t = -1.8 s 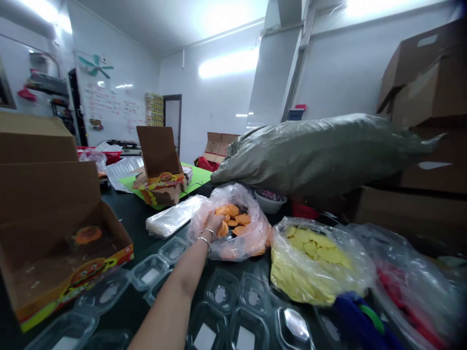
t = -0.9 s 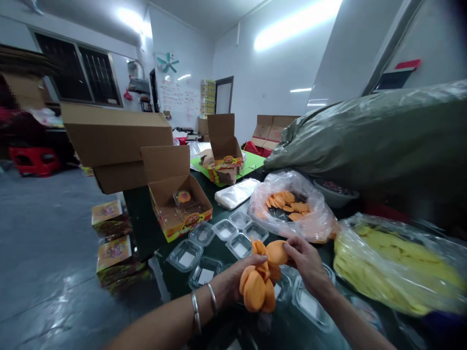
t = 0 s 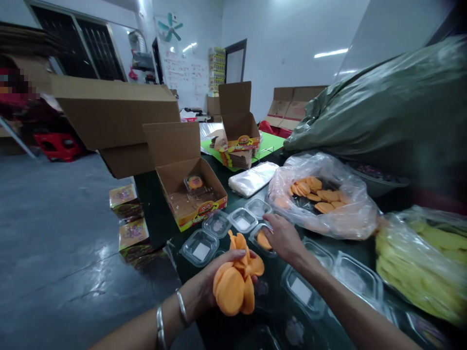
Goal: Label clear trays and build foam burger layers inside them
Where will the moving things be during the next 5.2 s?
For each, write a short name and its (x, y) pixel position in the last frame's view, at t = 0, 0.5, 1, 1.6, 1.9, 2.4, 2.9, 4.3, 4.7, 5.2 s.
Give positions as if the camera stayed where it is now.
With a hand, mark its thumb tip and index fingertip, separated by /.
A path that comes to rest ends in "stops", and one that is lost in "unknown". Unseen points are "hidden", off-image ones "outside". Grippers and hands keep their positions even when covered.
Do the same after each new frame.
bunch of orange foam discs: (236, 278) (234, 280) (232, 282) (240, 284) (229, 300) (218, 329) outside outside outside outside
orange foam disc: hidden hidden (239, 244) (271, 242) (251, 208) (242, 222) stops
orange foam disc: hidden hidden hidden hidden hidden (225, 268) (200, 251) stops
orange foam disc: hidden hidden hidden hidden hidden hidden hidden (268, 325) outside outside
right hand: (260, 230)/(257, 223) (243, 248)/(245, 248) (235, 229)/(239, 230) (277, 238)/(281, 235) (252, 211)/(249, 210) (214, 276)/(212, 269) (199, 254)/(198, 252) (273, 342)/(268, 334) outside/(266, 349) outside

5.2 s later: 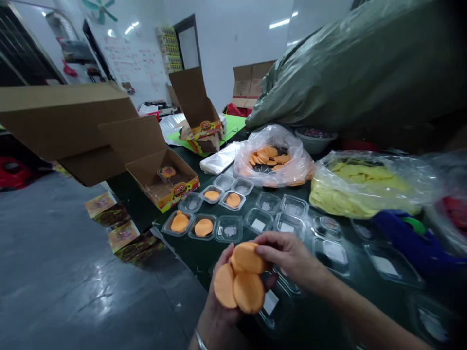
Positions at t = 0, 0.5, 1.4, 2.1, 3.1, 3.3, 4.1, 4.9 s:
bunch of orange foam discs: (240, 279) (253, 286) (240, 266) (249, 264) (261, 299) (250, 297) (213, 288) hidden
orange foam disc: (249, 258) (258, 248) (255, 220) (259, 221) stops
orange foam disc: hidden hidden hidden hidden (274, 273) (279, 272) (299, 287) (266, 317)
left hand: (236, 242)/(250, 245) (260, 254)/(266, 257) (247, 245)/(250, 248) (253, 239)/(258, 234) (267, 248)/(290, 264) unknown
right hand: (252, 249)/(251, 253) (264, 249)/(262, 259) (255, 225)/(250, 222) (285, 222)/(280, 220) (270, 280)/(267, 271) (284, 255)/(277, 253) (297, 279)/(301, 282) (308, 305)/(293, 285)

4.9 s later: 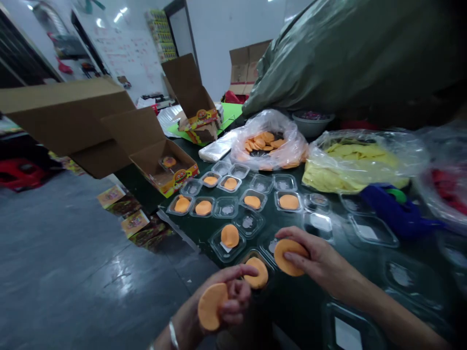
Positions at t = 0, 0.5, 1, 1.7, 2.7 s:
orange foam disc: (290, 257) (249, 257) (268, 250) (357, 281) (369, 278)
orange foam disc: (212, 306) hidden hidden (335, 272) (324, 228)
clear plastic clamshell tray: (319, 223) (319, 223) (319, 223) (319, 223) (329, 210)
left hand: (240, 267)/(257, 273) (228, 243)/(229, 247) (229, 244)/(231, 240) (334, 247)/(324, 247) (338, 224)/(333, 213)
right hand: (284, 256)/(274, 243) (249, 257)/(235, 247) (267, 250)/(256, 238) (351, 270)/(341, 269) (352, 211)/(343, 204)

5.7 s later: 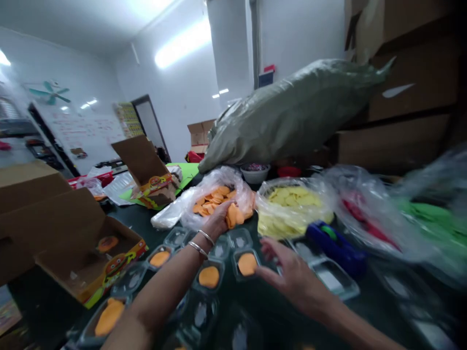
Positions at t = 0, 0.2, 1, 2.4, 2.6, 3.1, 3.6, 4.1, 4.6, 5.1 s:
bunch of orange foam discs: (234, 216) (275, 256) (359, 326) outside (335, 346) (332, 338) (304, 319) outside outside outside
orange foam disc: hidden hidden hidden hidden hidden hidden (394, 307) (347, 297) (349, 272) (338, 281)
right hand: (261, 268)/(260, 246) (272, 257)/(272, 248) (378, 337)/(361, 303) outside/(332, 324) outside/(335, 340) outside/(367, 347) (388, 287)/(383, 281) (347, 308)/(345, 285) (349, 267)/(344, 263) (340, 276)/(337, 272)

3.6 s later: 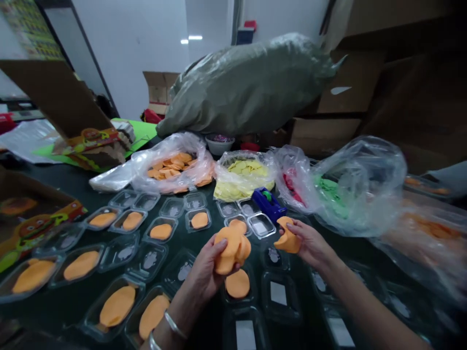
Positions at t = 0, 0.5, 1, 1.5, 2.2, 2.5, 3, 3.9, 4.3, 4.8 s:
bunch of orange foam discs: (231, 249) (249, 294) (226, 291) (219, 281) (224, 292) (224, 290) (271, 314) (271, 293) (272, 289) outside
orange foam disc: (287, 236) (263, 232) (272, 221) (265, 230) (251, 226) (251, 226) (256, 226) stops
orange foam disc: hidden hidden hidden hidden hidden hidden (279, 269) (313, 246) (310, 244) (312, 249)
left hand: (232, 243)/(230, 233) (250, 285)/(257, 273) (225, 285)/(236, 271) (216, 283)/(230, 272) (222, 290)/(231, 274) (225, 286)/(232, 271) (275, 301)/(275, 289) (274, 281)/(272, 278) (271, 290)/(275, 277) outside/(295, 344)
right hand: (286, 224)/(286, 223) (258, 236)/(262, 225) (271, 217)/(269, 216) (265, 225)/(264, 223) (254, 225)/(253, 228) (252, 224)/(250, 228) (287, 263)/(289, 263) (319, 244)/(314, 241) (309, 247)/(305, 250) (318, 304)/(315, 299)

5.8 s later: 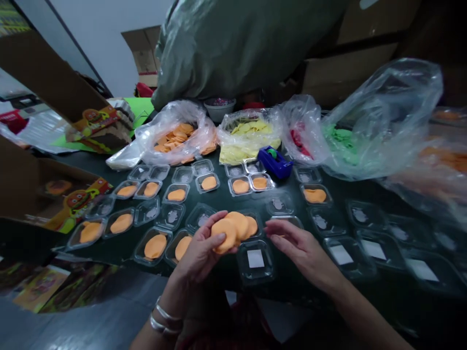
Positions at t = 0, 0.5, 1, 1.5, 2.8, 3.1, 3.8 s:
orange foam disc: (250, 227) (250, 227) (250, 227) (250, 227) (242, 228) (245, 229) (253, 250)
bunch of orange foam discs: (231, 230) (264, 281) (245, 281) (208, 264) (201, 282) (206, 293) (216, 284)
orange foam disc: hidden (282, 284) (265, 290) (304, 274) (333, 251) stops
clear plastic clamshell tray: (250, 227) (250, 227) (250, 227) (250, 227) (241, 228) (244, 229) (251, 249)
left hand: (234, 241)/(232, 220) (267, 280)/(258, 260) (253, 292)/(256, 258) (205, 253)/(219, 248) (206, 274)/(216, 266) (212, 285)/(223, 278) (222, 277)/(229, 272)
right hand: (272, 236)/(266, 227) (289, 286)/(283, 266) (274, 281)/(265, 272) (316, 267)/(312, 252) (249, 227)/(245, 226) (252, 225)/(248, 224) (260, 256)/(252, 248)

